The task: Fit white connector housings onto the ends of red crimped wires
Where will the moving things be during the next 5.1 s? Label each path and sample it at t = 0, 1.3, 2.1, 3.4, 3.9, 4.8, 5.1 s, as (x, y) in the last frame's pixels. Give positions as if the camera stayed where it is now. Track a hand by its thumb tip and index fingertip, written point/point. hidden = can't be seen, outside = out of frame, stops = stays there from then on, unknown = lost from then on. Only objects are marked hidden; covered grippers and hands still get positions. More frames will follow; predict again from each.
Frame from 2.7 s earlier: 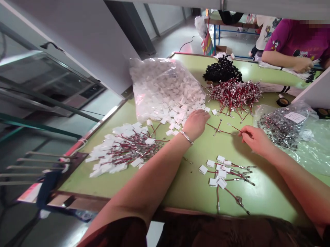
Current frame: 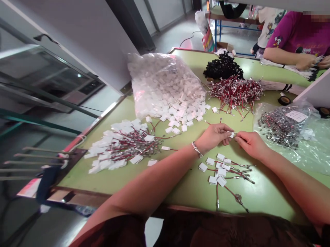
white connector housing: (233, 135) (218, 150) stops
red crimped wire: (237, 137) (233, 157) stops
red crimped wire: hidden (212, 125) (229, 130) (232, 132) (233, 131) (235, 139) (234, 138)
left hand: (233, 134)/(233, 133) (203, 118)/(205, 118) (223, 129)/(220, 131) (228, 136)/(239, 130) (233, 132)/(231, 139) (227, 143)/(229, 145) (236, 136)/(232, 132)
right hand: (234, 139)/(238, 146) (263, 128)/(260, 130) (246, 133)/(244, 136) (238, 140)/(237, 144) (237, 133)/(235, 135) (237, 141)/(240, 146) (239, 138)/(242, 144)

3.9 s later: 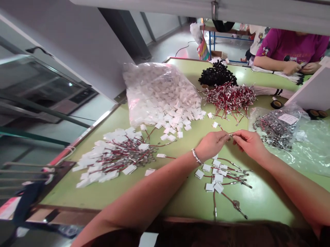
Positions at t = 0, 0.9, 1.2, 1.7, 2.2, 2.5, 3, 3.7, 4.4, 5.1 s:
white connector housing: (215, 124) (215, 124) (215, 124) (215, 126) (222, 132) (225, 135) (227, 135) (225, 135) (228, 141) (216, 163)
red crimped wire: (228, 135) (231, 143) (231, 142) (227, 143) (231, 135) (230, 139) (232, 139) (231, 138) (231, 143) (229, 161)
left hand: (228, 137)/(228, 144) (223, 148)/(225, 150) (232, 141)/(228, 137) (214, 127)/(218, 124) (223, 132)/(223, 130) (226, 135)/(227, 133) (228, 135)/(228, 133) (225, 135)/(226, 134) (230, 139)/(228, 139) (209, 119)/(215, 113)
right hand: (233, 137)/(231, 140) (233, 145)/(236, 151) (235, 142)/(238, 148) (232, 145)/(233, 145) (236, 136)/(237, 140) (234, 142)/(236, 148) (233, 141)/(234, 145) (234, 140)/(236, 144) (232, 144)/(232, 148) (231, 134)/(230, 138)

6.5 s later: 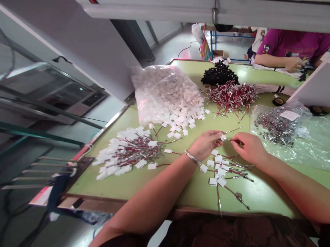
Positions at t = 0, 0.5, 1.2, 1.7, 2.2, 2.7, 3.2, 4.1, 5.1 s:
white connector housing: (223, 137) (227, 140) (216, 136) hidden hidden hidden hidden (218, 147) (218, 147)
red crimped wire: (229, 140) (231, 140) (226, 139) (230, 134) (234, 129) (235, 132) (229, 149) (229, 152) (229, 152)
left hand: (223, 134)/(224, 135) (228, 139)/(226, 140) (218, 138)/(218, 139) (230, 147)/(229, 148) (234, 133)/(234, 136) (233, 135)/(235, 139) (237, 133)/(236, 133) (228, 130)/(229, 131) (236, 132)/(236, 135)
right hand: (234, 141)/(234, 145) (234, 141)/(234, 146) (259, 122)/(257, 124) (260, 128)/(259, 130) (239, 134)/(235, 135) (238, 136)/(235, 138) (239, 152)/(242, 155) (257, 126)/(255, 129) (239, 132)/(238, 134)

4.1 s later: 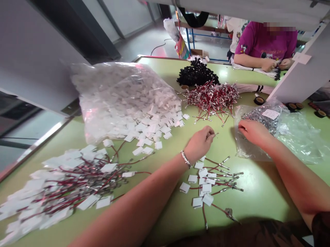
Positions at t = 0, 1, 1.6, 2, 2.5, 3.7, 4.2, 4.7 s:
red crimped wire: (213, 135) (220, 136) (220, 136) (220, 135) (223, 144) (221, 133) stops
white connector housing: hidden hidden hidden hidden hidden (184, 122) (199, 124) (215, 135)
left hand: (212, 136)/(214, 136) (221, 137)/(221, 142) (220, 138)/(221, 143) (219, 138)/(219, 143) (222, 146)/(222, 148) (181, 122)/(184, 120) (201, 127)/(202, 122) (216, 138)/(218, 132)
right hand: (242, 128)/(241, 131) (224, 137)/(223, 139) (225, 136)/(224, 139) (226, 137)/(224, 139) (224, 144)/(228, 150) (224, 135)/(224, 138) (227, 134)/(225, 137) (225, 136)/(223, 140)

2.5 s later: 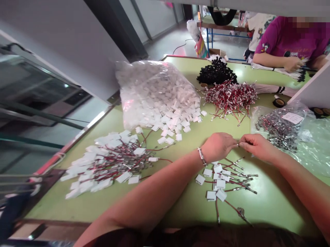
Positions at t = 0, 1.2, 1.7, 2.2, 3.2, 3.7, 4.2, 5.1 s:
red crimped wire: (238, 143) (237, 133) (239, 132) (237, 134) (236, 141) (239, 139) (239, 138) (234, 162)
white connector housing: hidden (201, 119) (216, 122) (231, 134) (231, 142) (235, 138) (235, 139) (222, 162)
left hand: (237, 145)/(236, 148) (199, 118)/(202, 117) (218, 125)/(218, 120) (232, 137)/(234, 131) (233, 144)/(238, 137) (234, 138)/(236, 137) (236, 140)/(235, 138) (226, 119)/(228, 119)
right hand: (240, 144)/(243, 150) (240, 134)/(240, 137) (242, 134)/(240, 137) (241, 136)/(239, 139) (237, 142)/(239, 148) (237, 139)/(239, 146) (237, 137)/(239, 144) (261, 140)/(260, 140)

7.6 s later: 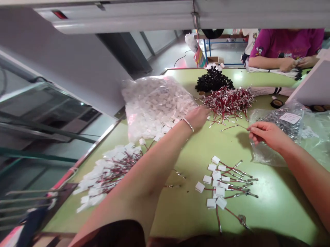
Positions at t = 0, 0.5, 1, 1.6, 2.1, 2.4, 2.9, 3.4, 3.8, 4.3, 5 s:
red crimped wire: (243, 128) (247, 122) (235, 136) (236, 138) (236, 144) (236, 145) (231, 157) (236, 166) stops
white connector housing: hidden (206, 116) (226, 134) (228, 134) (231, 140) (233, 143) (225, 154) stops
red crimped wire: (229, 128) (229, 128) (229, 128) (229, 128) (229, 128) (229, 128) (229, 128) (231, 128) (231, 139) (220, 124) (228, 135)
left hand: (212, 115)/(214, 116) (209, 118)/(211, 117) (227, 134)/(228, 130) (227, 134)/(229, 131) (231, 141)/(233, 138) (233, 143)/(235, 142) (204, 125)/(209, 121) (226, 133)/(226, 133) (222, 136)/(223, 139) (216, 129)/(220, 128) (227, 134)/(232, 125)
right hand: (248, 130)/(249, 133) (252, 129)/(246, 130) (242, 140)/(239, 143) (240, 142)/(239, 149) (239, 146)/(238, 151) (236, 147)/(239, 153) (232, 158)/(235, 164) (256, 128)/(258, 134) (259, 131)/(260, 131) (266, 133)/(262, 133) (242, 136)/(240, 137)

